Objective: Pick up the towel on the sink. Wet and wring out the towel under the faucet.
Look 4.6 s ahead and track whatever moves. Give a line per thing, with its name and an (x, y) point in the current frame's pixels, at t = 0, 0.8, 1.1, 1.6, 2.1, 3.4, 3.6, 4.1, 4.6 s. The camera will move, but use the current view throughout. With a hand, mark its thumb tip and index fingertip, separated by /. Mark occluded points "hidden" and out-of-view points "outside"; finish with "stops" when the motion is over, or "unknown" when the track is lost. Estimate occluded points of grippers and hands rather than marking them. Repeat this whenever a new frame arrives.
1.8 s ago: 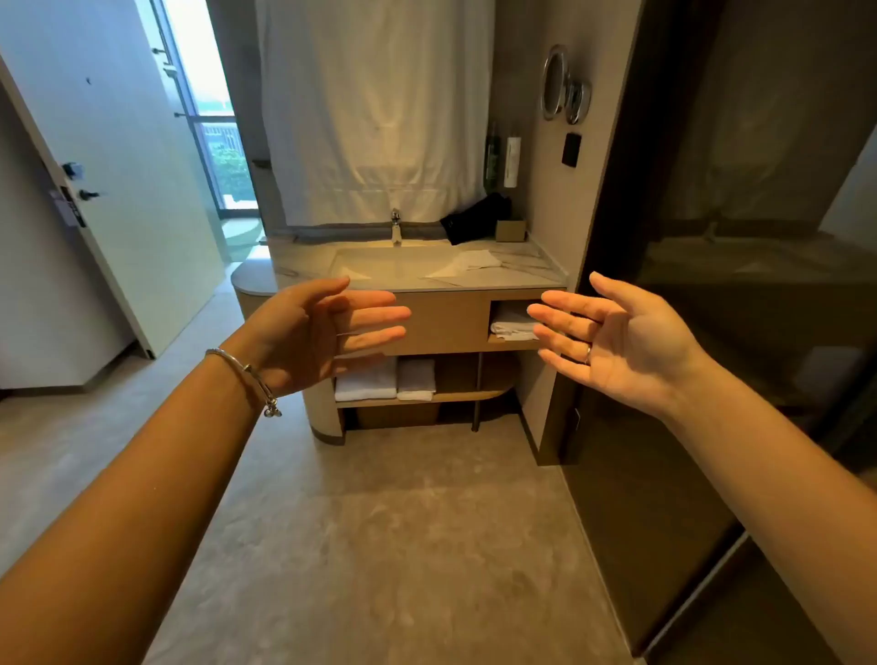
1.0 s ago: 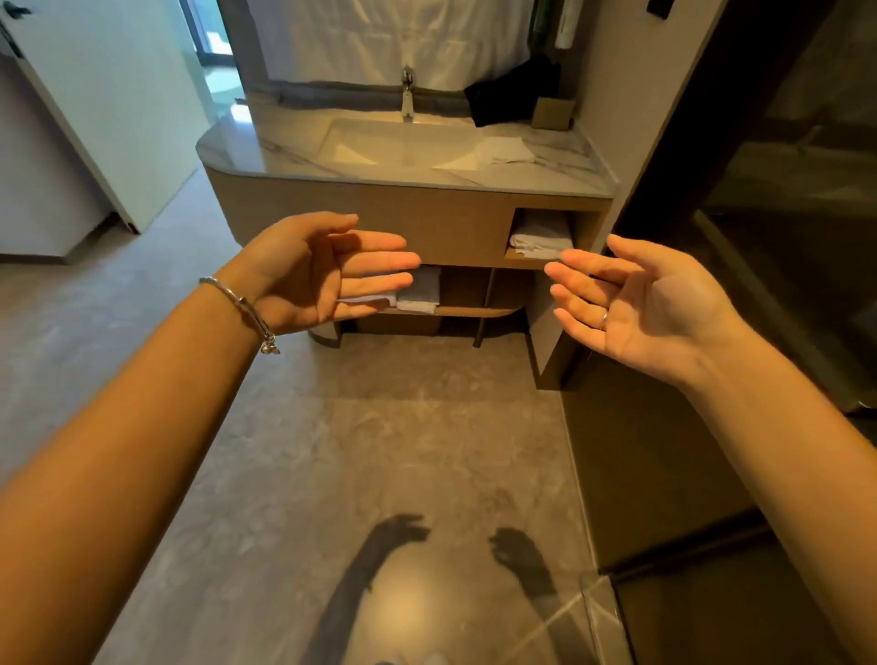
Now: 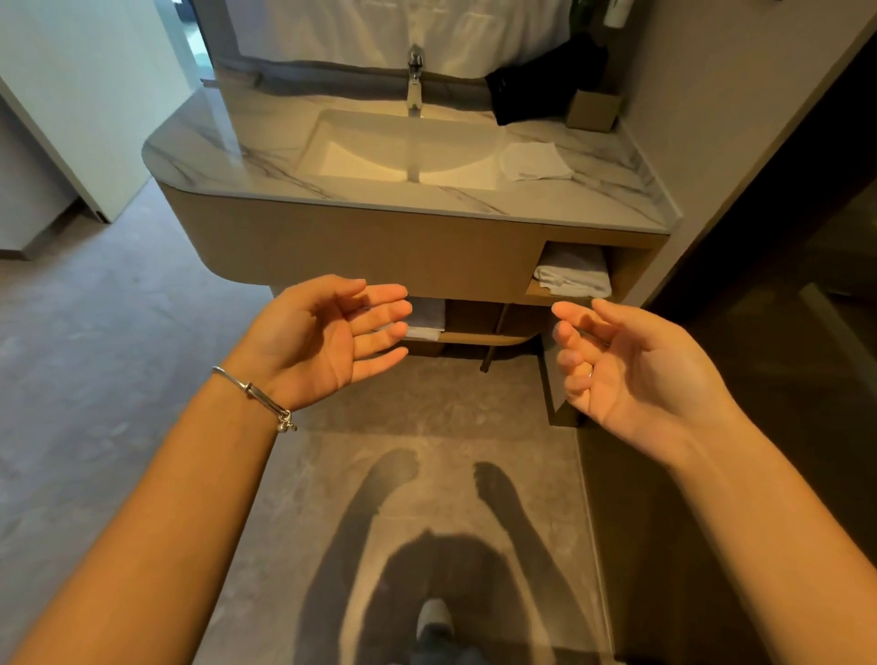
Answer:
left hand: (367, 289)/(409, 295) (362, 176)/(391, 185) (381, 144)/(404, 148) (397, 104)/(417, 108) (385, 67)/(401, 78) (451, 78)/(462, 76) (479, 88)/(487, 87) (535, 133)/(542, 131) (541, 134)/(551, 137)
right hand: (581, 304)/(546, 309) (509, 188)/(490, 188) (517, 148)/(501, 153) (507, 99)/(498, 102) (475, 65)/(467, 68) (512, 69)/(507, 72) (532, 92)/(528, 90) (561, 163)/(574, 164) (562, 159)/(565, 152)

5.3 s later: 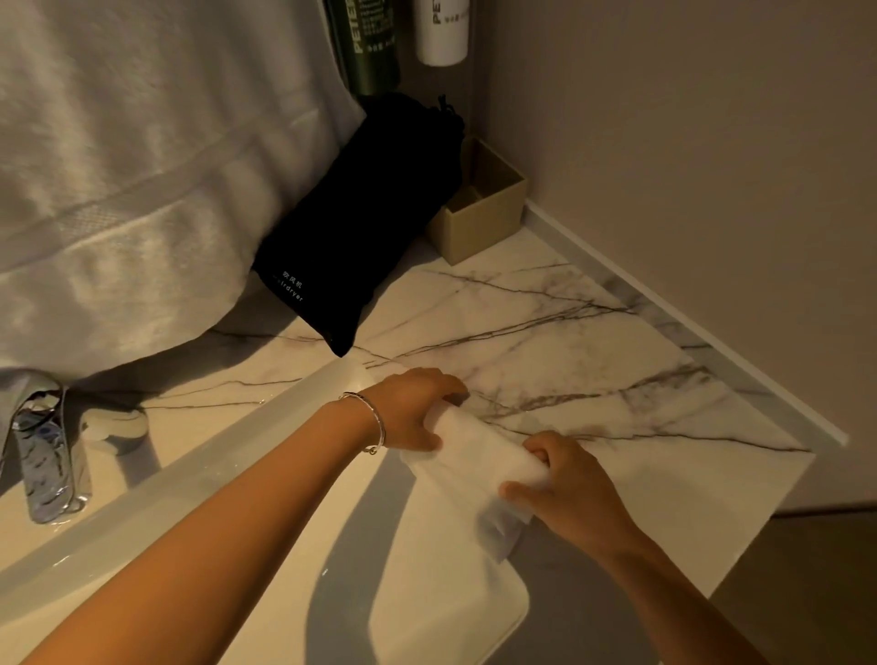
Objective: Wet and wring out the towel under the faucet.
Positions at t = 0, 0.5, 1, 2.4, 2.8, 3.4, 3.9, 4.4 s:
small white towel: (477, 466) (338, 515) (165, 651) (160, 601) (142, 593) (174, 570) (172, 609) (150, 541)
left hand: (438, 440)/(467, 399) (269, 557)/(284, 507) outside (95, 641)/(112, 558) outside/(139, 637) (166, 623)/(164, 604) (114, 595)/(65, 571) (138, 601)/(128, 561)
right hand: (499, 484)/(512, 453) (384, 544)/(377, 520) (196, 633)/(147, 631) outside/(151, 657) (166, 606)/(123, 570) (194, 611)/(142, 541) outside (165, 557)/(136, 512)

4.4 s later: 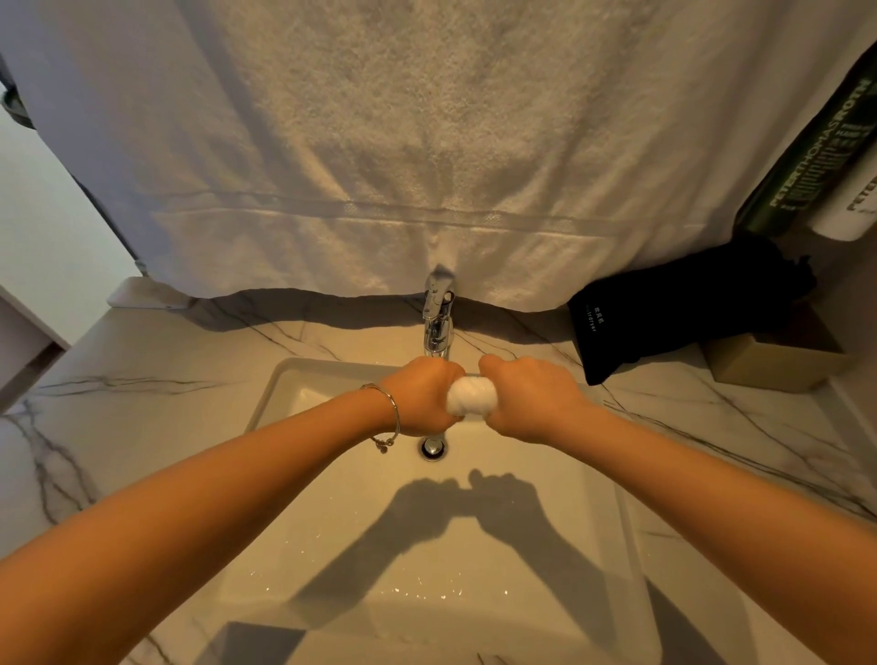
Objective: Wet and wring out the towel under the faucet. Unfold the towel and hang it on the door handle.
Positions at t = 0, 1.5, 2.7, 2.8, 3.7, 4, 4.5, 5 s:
small white towel: (471, 396) (484, 433) (468, 374) (469, 373) (480, 450) (474, 418) (469, 433) (457, 382)
left hand: (462, 418)/(463, 397) (472, 391)/(477, 369) (468, 430)/(467, 411) (467, 431)/(467, 414) (450, 457)/(463, 416) (437, 413)/(452, 373) (472, 389)/(475, 385) (463, 374)/(473, 358)
right hand: (483, 408)/(485, 375) (486, 477)/(446, 473) (484, 361)/(478, 323) (486, 362)/(480, 325) (492, 432)/(493, 449) (492, 403)/(487, 423) (460, 403)/(463, 368) (437, 404)/(471, 392)

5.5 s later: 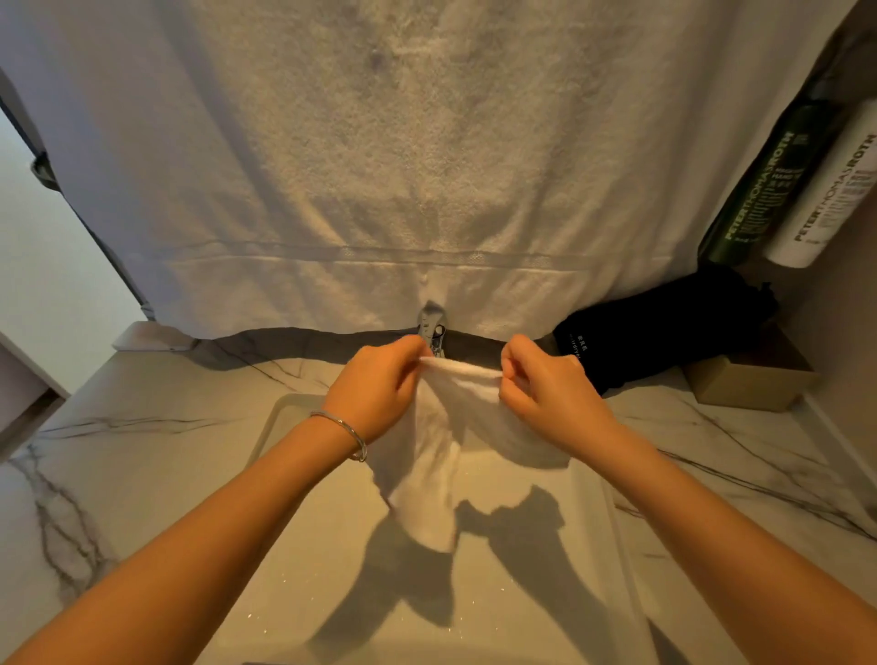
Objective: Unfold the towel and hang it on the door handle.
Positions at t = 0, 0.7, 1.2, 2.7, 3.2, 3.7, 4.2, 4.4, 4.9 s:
small white towel: (445, 425) (463, 382) (458, 398) (453, 354) (466, 380) (520, 436) (569, 373) (767, 472) hidden
left hand: (424, 356)/(429, 360) (398, 351)/(391, 353) (394, 358)/(384, 349) (325, 201)/(321, 211) (376, 231)/(364, 241) (382, 310)/(379, 317) (466, 248)/(477, 259) (613, 269)/(627, 281) unknown
right hand: (501, 378)/(509, 376) (523, 340)/(535, 367) (540, 400)/(532, 385) (605, 249)/(636, 267) (627, 270)/(665, 288) (593, 386)/(621, 370) (833, 347)/(828, 346) outside unknown

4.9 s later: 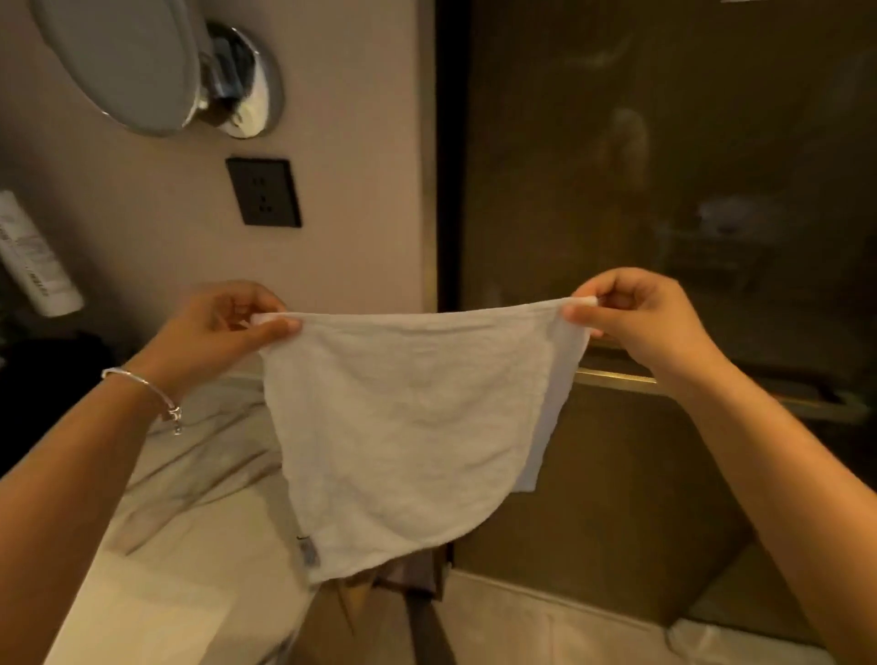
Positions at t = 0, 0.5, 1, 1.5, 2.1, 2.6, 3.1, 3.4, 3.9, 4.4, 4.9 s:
small white towel: (411, 422) (658, 391) (705, 346) (686, 407) (676, 408) (667, 413) (684, 403) (682, 409) (668, 418) (661, 420) (659, 423)
left hand: (300, 324)/(293, 328) (554, 312)/(549, 309) (613, 289)/(623, 286) (595, 364)/(598, 364) (589, 383)/(596, 381) (578, 382)/(561, 364) (596, 371)/(600, 372) (599, 365)/(590, 370) (578, 400)/(581, 397) (578, 417)/(573, 407) (588, 431)/(578, 432)
right hand: (561, 300)/(570, 300) (812, 324)/(817, 327) (863, 312)/(864, 314) (778, 383)/(773, 385) (778, 412)/(767, 400) (775, 406)/(770, 403) (791, 382)/(779, 384) (788, 392)/(778, 385) (782, 422)/(774, 420) (768, 440)/(768, 444) (758, 449)/(748, 448)

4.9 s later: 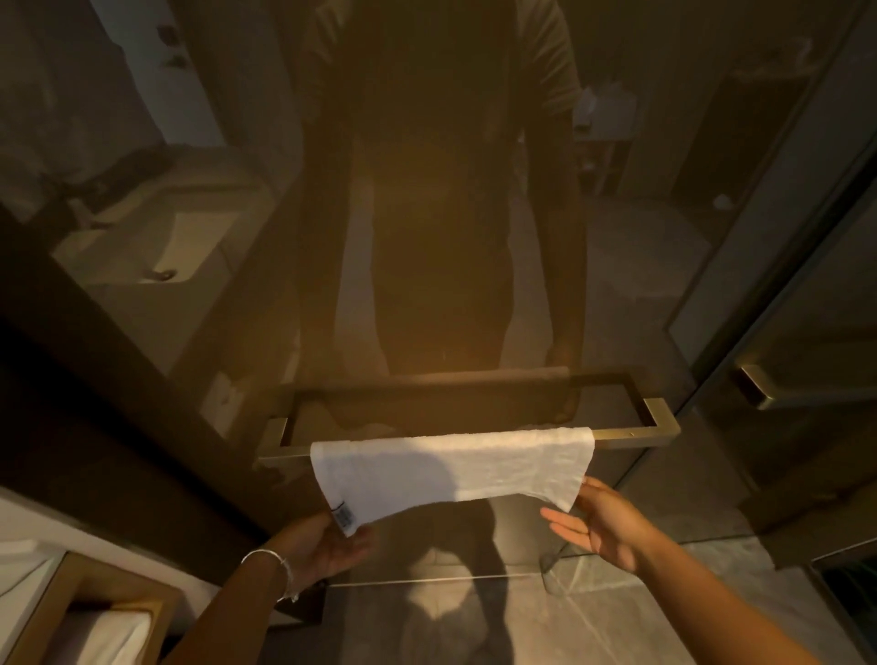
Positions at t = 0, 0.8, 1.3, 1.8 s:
small white towel: (449, 469) (454, 477) (455, 476) (458, 486)
left hand: (351, 513)/(352, 502) (349, 529)/(346, 502) (347, 525)/(345, 512) (354, 533)/(355, 519)
right hand: (562, 482)/(553, 479) (557, 501)/(578, 509) (566, 497)/(591, 504) (570, 509)/(588, 509)

